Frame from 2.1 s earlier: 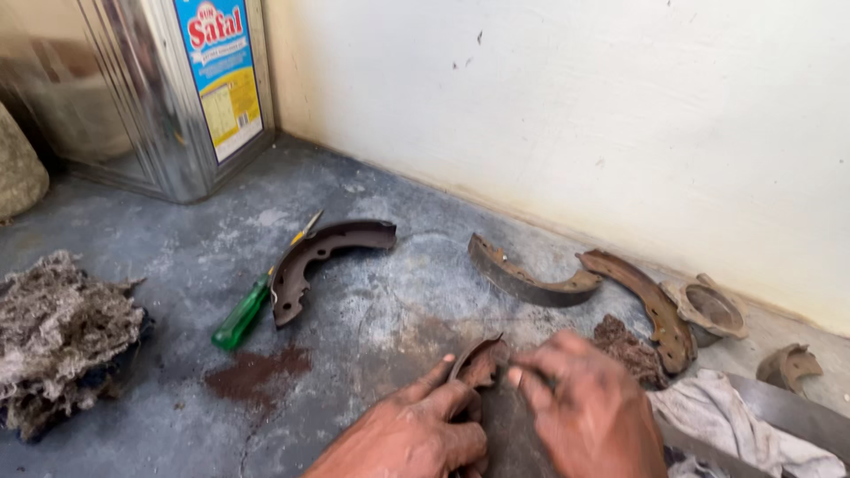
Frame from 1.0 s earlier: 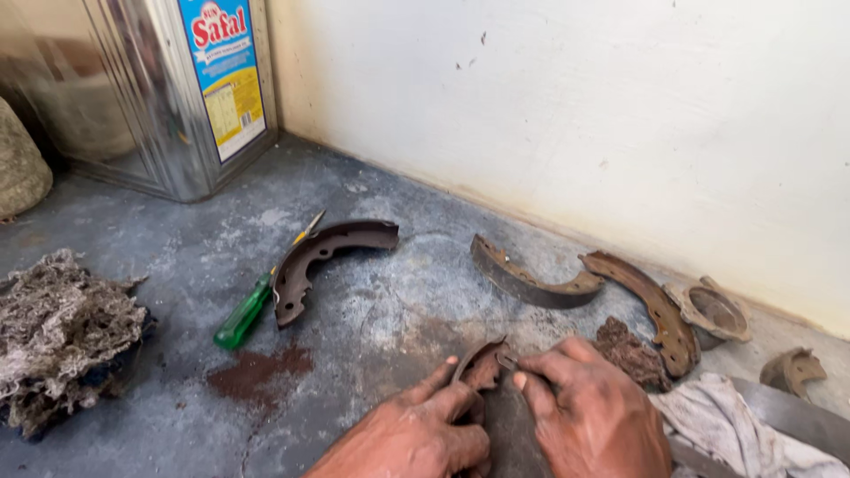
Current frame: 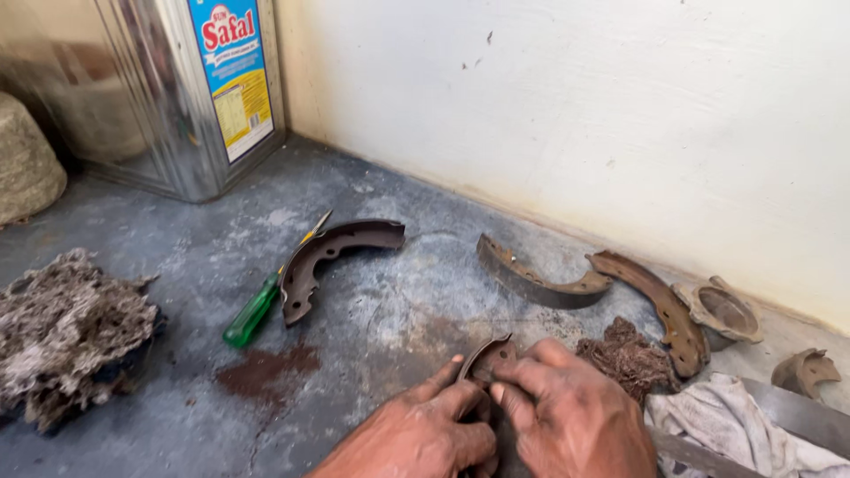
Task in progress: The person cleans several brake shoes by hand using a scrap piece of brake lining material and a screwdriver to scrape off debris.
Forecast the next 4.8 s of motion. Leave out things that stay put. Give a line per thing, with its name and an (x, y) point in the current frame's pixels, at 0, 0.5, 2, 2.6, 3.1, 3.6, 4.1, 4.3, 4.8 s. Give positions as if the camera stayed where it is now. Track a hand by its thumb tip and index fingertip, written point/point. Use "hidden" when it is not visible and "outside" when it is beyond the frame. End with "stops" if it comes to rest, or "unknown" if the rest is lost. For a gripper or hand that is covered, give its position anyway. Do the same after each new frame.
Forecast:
reddish-brown curved brake shoe: (478, 382) (480, 383) (483, 398) (473, 429) (473, 414) (478, 415) (475, 434) (473, 423) (477, 442)
long flat strip of scrap brake lining: (667, 443) (498, 384) (667, 430) (737, 392) (769, 455) outside stops
small brown wad of cotton waste: (627, 358) (627, 358) (627, 358) (627, 358) (627, 358) (537, 344) (486, 402) (602, 371) (480, 380)
left hand: (480, 470)/(468, 457) (481, 470)/(471, 457) outside/(469, 463) (499, 468)/(501, 389) (496, 473)/(477, 335) (484, 463)/(458, 334) outside/(468, 329) outside/(484, 339) outside/(446, 342)
right hand: (498, 392)/(497, 375) (499, 397)/(504, 382) (517, 383)/(516, 367) (691, 379)/(709, 382) (622, 359)/(656, 329) (523, 342)/(543, 332) (527, 427)/(501, 404) (613, 365)/(594, 339) (490, 356)/(501, 341)

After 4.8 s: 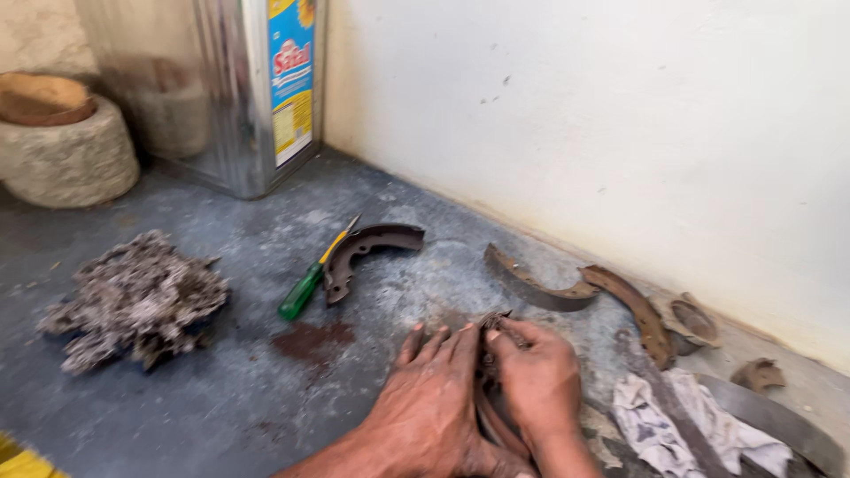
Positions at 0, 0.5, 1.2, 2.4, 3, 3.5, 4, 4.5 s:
reddish-brown curved brake shoe: (486, 401) (478, 381) (483, 395) (520, 351) (488, 344) (493, 351) (498, 348) (468, 370)
small brown wad of cotton waste: (497, 343) (503, 376) (507, 341) (483, 374) (504, 366) (555, 374) (481, 360) (496, 360)
left hand: (512, 455)/(464, 324) outside/(478, 317) outside/(472, 320) (463, 452)/(478, 344) (473, 443)/(469, 352) (468, 445)/(469, 335) (464, 452)/(461, 363) (443, 442)/(473, 344)
right hand: (497, 340)/(505, 329) (513, 423)/(492, 402) (494, 361)/(494, 338) (490, 413)/(488, 373) (508, 378)/(511, 355) (570, 401)/(572, 381) (471, 398)/(471, 373) (483, 382)/(490, 354)

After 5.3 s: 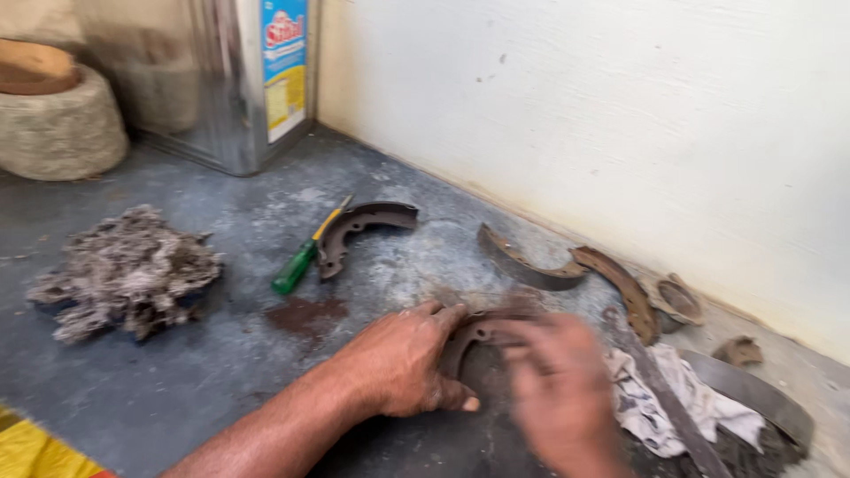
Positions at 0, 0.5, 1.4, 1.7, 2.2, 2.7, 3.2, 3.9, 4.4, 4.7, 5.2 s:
reddish-brown curved brake shoe: (471, 328) (479, 324) (488, 325) (500, 335) (506, 336) (502, 341) (498, 327) (492, 331) (491, 334) (482, 234) (447, 204)
small brown wad of cotton waste: (521, 319) (525, 328) (551, 344) (629, 372) (582, 359) (534, 327) (538, 317) (507, 367) (596, 408) (455, 373) (555, 341)
left hand: (465, 410)/(461, 312) (458, 384)/(454, 309) (463, 386)/(457, 344) (477, 316)/(440, 354) (478, 328)/(443, 366) (501, 332)/(448, 367) (493, 347)/(459, 367) (492, 350)/(463, 373) (477, 308)/(450, 336) (416, 216)/(436, 246) (363, 193)/(403, 215)
right hand: (518, 355)/(513, 331) (511, 361)/(518, 315) (545, 358)/(551, 323) (621, 362)/(635, 345) (597, 344)/(601, 327) (533, 299)/(544, 290) (532, 298)/(538, 289) (490, 352)/(491, 353) (594, 417)/(579, 396) (444, 418)/(456, 360) (542, 337)/(551, 325)

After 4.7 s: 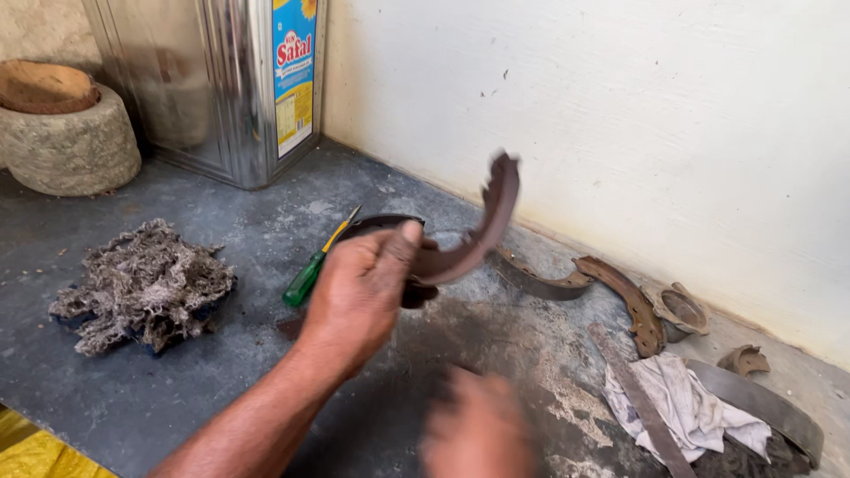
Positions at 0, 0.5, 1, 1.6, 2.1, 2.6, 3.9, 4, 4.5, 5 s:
reddish-brown curved brake shoe: (481, 246) (445, 217) (452, 218) (438, 209) (455, 214) (465, 224) (477, 374) (478, 369) (472, 370) (472, 340)
small brown wad of cotton waste: (458, 382) (555, 348) (545, 313) (393, 300) (375, 321) (360, 365) (572, 327) stops
left hand: (415, 230)/(436, 258) (363, 209)/(404, 229) (364, 205)/(405, 230) (351, 199)/(394, 220) (368, 201)/(411, 225) (386, 205)/(421, 226) (450, 263)/(447, 306) (453, 265)/(449, 288) (458, 292)/(455, 275) (469, 304)/(469, 282)
right hand: (449, 427)/(460, 369) (544, 344)/(554, 331) (544, 323)/(549, 304) (402, 303)/(400, 284) (373, 339)/(374, 311) (333, 409)/(360, 367) (555, 356)/(541, 341) (536, 390)/(528, 369) (544, 396)/(515, 376) (518, 376)/(503, 355)

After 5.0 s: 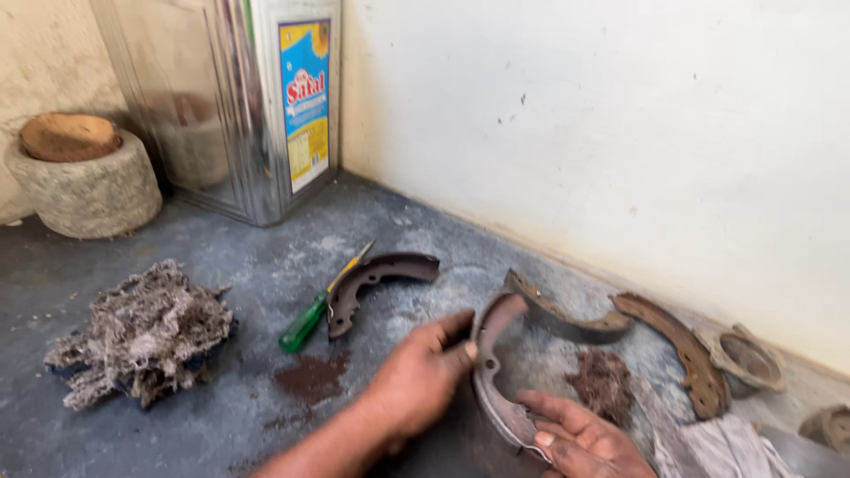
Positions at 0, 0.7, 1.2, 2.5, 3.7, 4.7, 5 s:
reddish-brown curved brake shoe: (487, 382) (477, 378) (479, 387) (475, 383) stops
long flat strip of scrap brake lining: (668, 438) (676, 448) (671, 407) (554, 401) (567, 388) stops
left hand: (479, 344)/(483, 317) (471, 381)/(493, 367) (480, 385)/(494, 386) (479, 367)/(483, 353) (482, 362)/(486, 363) (476, 367)/(482, 366) (481, 363)/(486, 375)
right hand: (541, 427)/(526, 398) (675, 437)/(681, 439) (672, 439)/(684, 425) (579, 439)/(572, 417) (576, 422)/(568, 403) stops

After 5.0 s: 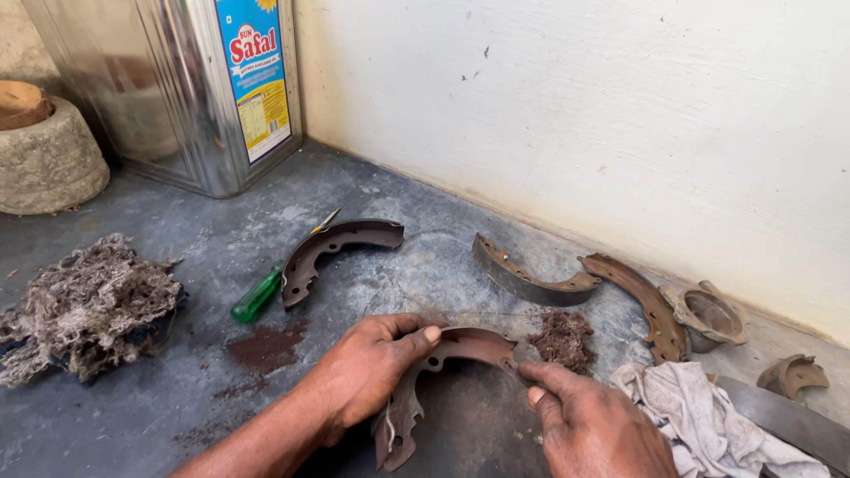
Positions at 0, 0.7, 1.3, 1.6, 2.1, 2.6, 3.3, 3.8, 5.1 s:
reddish-brown curved brake shoe: (428, 358) (429, 371) (462, 356) (457, 361) (450, 364) stops
long flat strip of scrap brake lining: (526, 358) (526, 362) (520, 379) (519, 380) (546, 373) (538, 368) (521, 359) stops
left hand: (437, 335)/(447, 347) (443, 344)/(438, 358) (455, 361)/(446, 359) (439, 368)/(427, 377) (441, 374)/(458, 339) (438, 368)/(463, 329) (430, 365)/(459, 337) (428, 368)/(460, 334) (429, 367)/(461, 328)
right hand: (535, 393)/(529, 373) (539, 392)/(532, 374) (536, 400)/(530, 379) (536, 403)/(528, 381) (566, 390)/(560, 379) (545, 380)/(549, 362) (533, 376)/(541, 384) (532, 379)/(542, 383) (528, 378)/(532, 376)

